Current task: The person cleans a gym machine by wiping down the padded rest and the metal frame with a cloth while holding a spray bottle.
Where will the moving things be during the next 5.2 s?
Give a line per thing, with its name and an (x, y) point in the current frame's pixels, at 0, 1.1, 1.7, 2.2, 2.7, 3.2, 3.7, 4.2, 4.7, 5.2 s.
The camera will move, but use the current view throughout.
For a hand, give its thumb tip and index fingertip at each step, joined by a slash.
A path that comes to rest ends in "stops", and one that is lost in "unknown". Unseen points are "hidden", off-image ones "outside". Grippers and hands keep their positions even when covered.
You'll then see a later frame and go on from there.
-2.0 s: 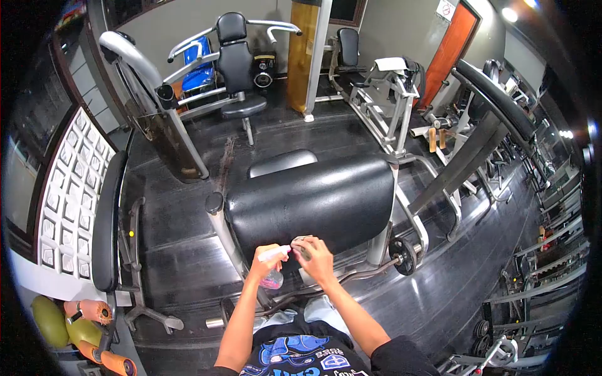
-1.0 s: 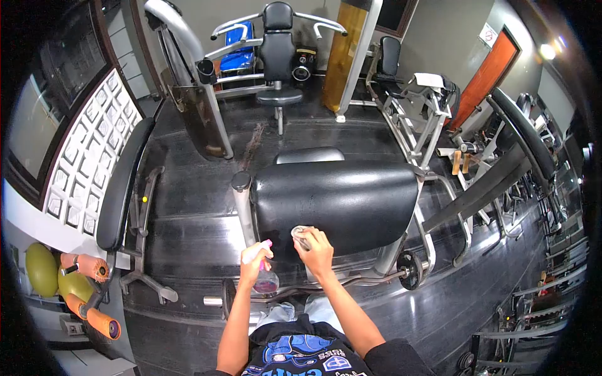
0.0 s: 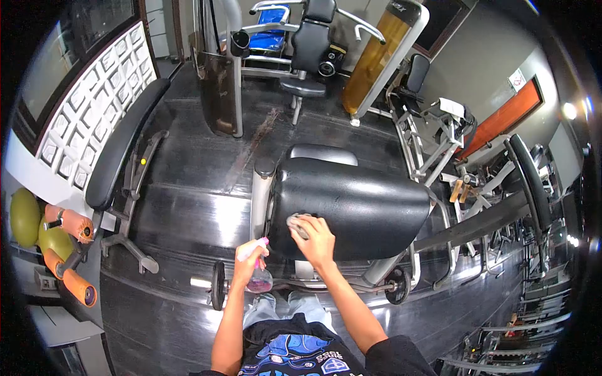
clear spray bottle with pink and white trigger: (259, 271) (247, 270) (238, 278) (244, 278) (251, 277) (261, 279) (265, 277) (270, 271) (274, 274) (287, 273)
grey cleaning cloth: (298, 225) (303, 215) (296, 228) (280, 238) (287, 247) (298, 252) (308, 254) (316, 259) (320, 258) (340, 249)
left hand: (261, 247)/(266, 251) (249, 244)/(254, 247) (237, 252)/(243, 254) (245, 252)/(251, 254) (254, 251)/(260, 252) (268, 253)/(274, 250) (273, 254)/(278, 256) (282, 249)/(287, 249) (291, 252)/(295, 252) (303, 252)/(304, 256)
right hand: (294, 230)/(295, 222) (275, 219)/(276, 216) (273, 238)/(272, 237) (279, 249)/(274, 244) (287, 256)/(281, 250) (297, 263)/(291, 255) (306, 262)/(303, 254) (312, 261)/(314, 255) (316, 260)/(320, 254) (335, 250)/(340, 246)

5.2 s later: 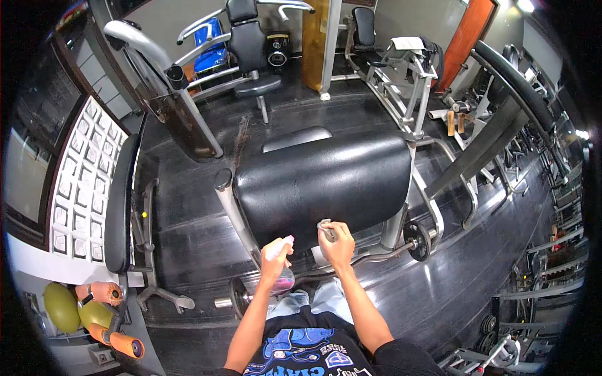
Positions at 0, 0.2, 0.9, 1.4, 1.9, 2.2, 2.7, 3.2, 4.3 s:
clear spray bottle with pink and white trigger: (281, 270) (290, 268) (282, 273) (297, 270) (313, 268) (324, 269) (334, 266) (348, 259) (355, 255)
grey cleaning cloth: (326, 229) (334, 234) (329, 219) (340, 218) (355, 207) (354, 225) (368, 217) (379, 214) (399, 201)
left hand: (290, 245)/(293, 247) (297, 241)/(299, 247) (290, 250)/(293, 253) (306, 249)/(308, 251) (318, 248)/(318, 251) (324, 250)/(325, 253) (332, 245)/(333, 249) (348, 239)/(348, 245) (359, 237)/(359, 241)
right hand: (322, 232)/(326, 226) (331, 233)/(335, 228) (326, 216)/(329, 211) (338, 213)/(342, 209) (350, 206)/(355, 200) (349, 228)/(351, 221) (364, 220)/(364, 214) (373, 215)/(375, 207) (396, 198)/(400, 193)

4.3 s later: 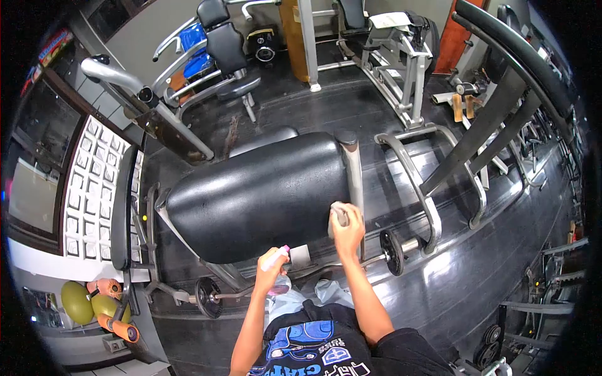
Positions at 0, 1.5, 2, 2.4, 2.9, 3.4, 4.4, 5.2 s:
clear spray bottle with pink and white trigger: (278, 274) (280, 270) (278, 272) (273, 278) (268, 281) (237, 284) (196, 283) (199, 285)
grey cleaning cloth: (338, 216) (344, 235) (335, 236) (324, 245) (312, 251) (313, 246) (298, 248) (257, 264)
left hand: (285, 256)/(286, 259) (286, 251)/(288, 255) (285, 252)/(286, 255) (280, 258)/(282, 261) (274, 261)/(276, 265) (241, 266)/(244, 270) (202, 269)/(205, 273) (206, 272)/(209, 275)
right hand: (334, 212)/(339, 207) (354, 222)/(351, 219) (342, 223)/(347, 222) (334, 233)/(339, 232) (328, 238)/(327, 238) (316, 240)/(328, 239) (304, 244)/(310, 242) (266, 258)/(271, 256)

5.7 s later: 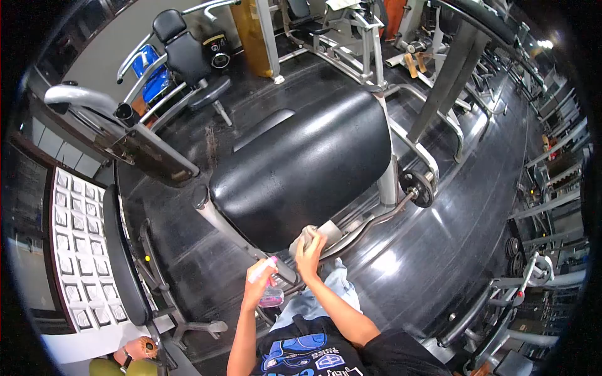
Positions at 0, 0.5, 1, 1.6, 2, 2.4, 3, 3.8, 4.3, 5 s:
clear spray bottle with pink and white trigger: (269, 287) (263, 291) (254, 301) (258, 304) (253, 307) (249, 312) (254, 304) (307, 283) (383, 267) (405, 167)
grey cleaning cloth: (304, 240) (310, 238) (314, 240) (266, 247) (284, 249) (285, 244) (286, 244) (373, 244) (428, 231) (432, 168)
left hand: (272, 266)/(276, 270) (263, 271)/(268, 272) (253, 281)/(258, 284) (254, 286)/(259, 287) (246, 288)/(253, 288) (242, 291)/(248, 293) (249, 284)/(254, 285) (310, 259)/(312, 259) (382, 242)/(383, 237) (403, 135)/(401, 145)
right hand: (304, 237)/(313, 229) (308, 233)/(317, 229) (326, 228)/(331, 223) (266, 252)/(262, 244) (291, 260)/(285, 257) (299, 255)/(281, 254) (299, 253)/(282, 252) (376, 241)/(369, 223) (437, 218)/(428, 211) (436, 157)/(427, 152)

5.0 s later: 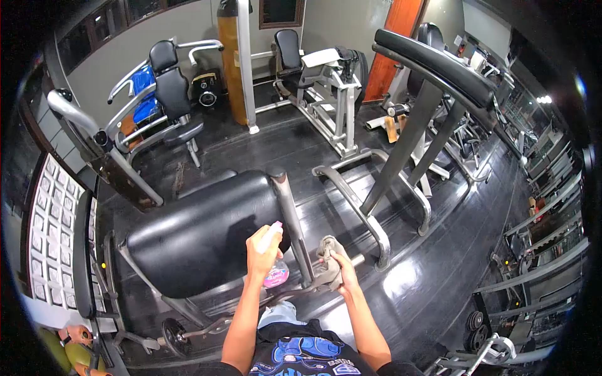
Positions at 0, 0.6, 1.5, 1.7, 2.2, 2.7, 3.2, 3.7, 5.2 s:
clear spray bottle with pink and white trigger: (274, 262) (261, 214) (258, 207) (257, 207) (257, 205) (256, 205) (256, 206) stops
grey cleaning cloth: (328, 262) (332, 215) (269, 170) (280, 175) (276, 174) (272, 163) (285, 177) (291, 189) (287, 203)
left hand: (278, 231)/(279, 238) (271, 171)/(270, 186) (259, 170)/(263, 181) stops
right hand: (333, 252)/(329, 244) (336, 204)/(327, 198) (268, 170)/(267, 168) (278, 175)/(273, 173) (275, 174)/(273, 174) (272, 167)/(271, 167) (280, 167)/(279, 167) (289, 180)/(291, 181) (285, 211)/(283, 196)

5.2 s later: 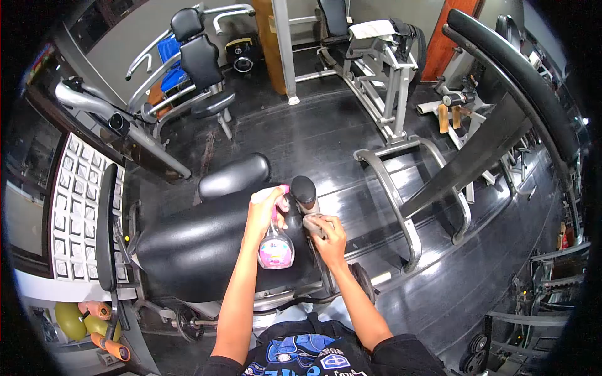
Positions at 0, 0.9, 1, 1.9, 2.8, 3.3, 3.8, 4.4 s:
clear spray bottle with pink and white trigger: (275, 240) (285, 246) (286, 246) (295, 255) stops
grey cleaning cloth: (315, 225) (328, 221) (322, 203) (327, 236) (319, 229) (312, 228) (327, 226) (325, 221)
left hand: (282, 187)/(286, 198) (295, 208)/(298, 218) (293, 208)/(297, 216) (290, 218)/(295, 229) (291, 230)/(298, 235) (292, 229)/(299, 230) (294, 230)/(301, 233) (294, 231)/(300, 236)
right hand: (311, 234)/(311, 218) (324, 217)/(325, 211) (320, 198)/(321, 193) (325, 226)/(326, 224) (316, 234)/(322, 224) (307, 240)/(309, 226) (323, 226)/(325, 221) (325, 219)/(323, 216)

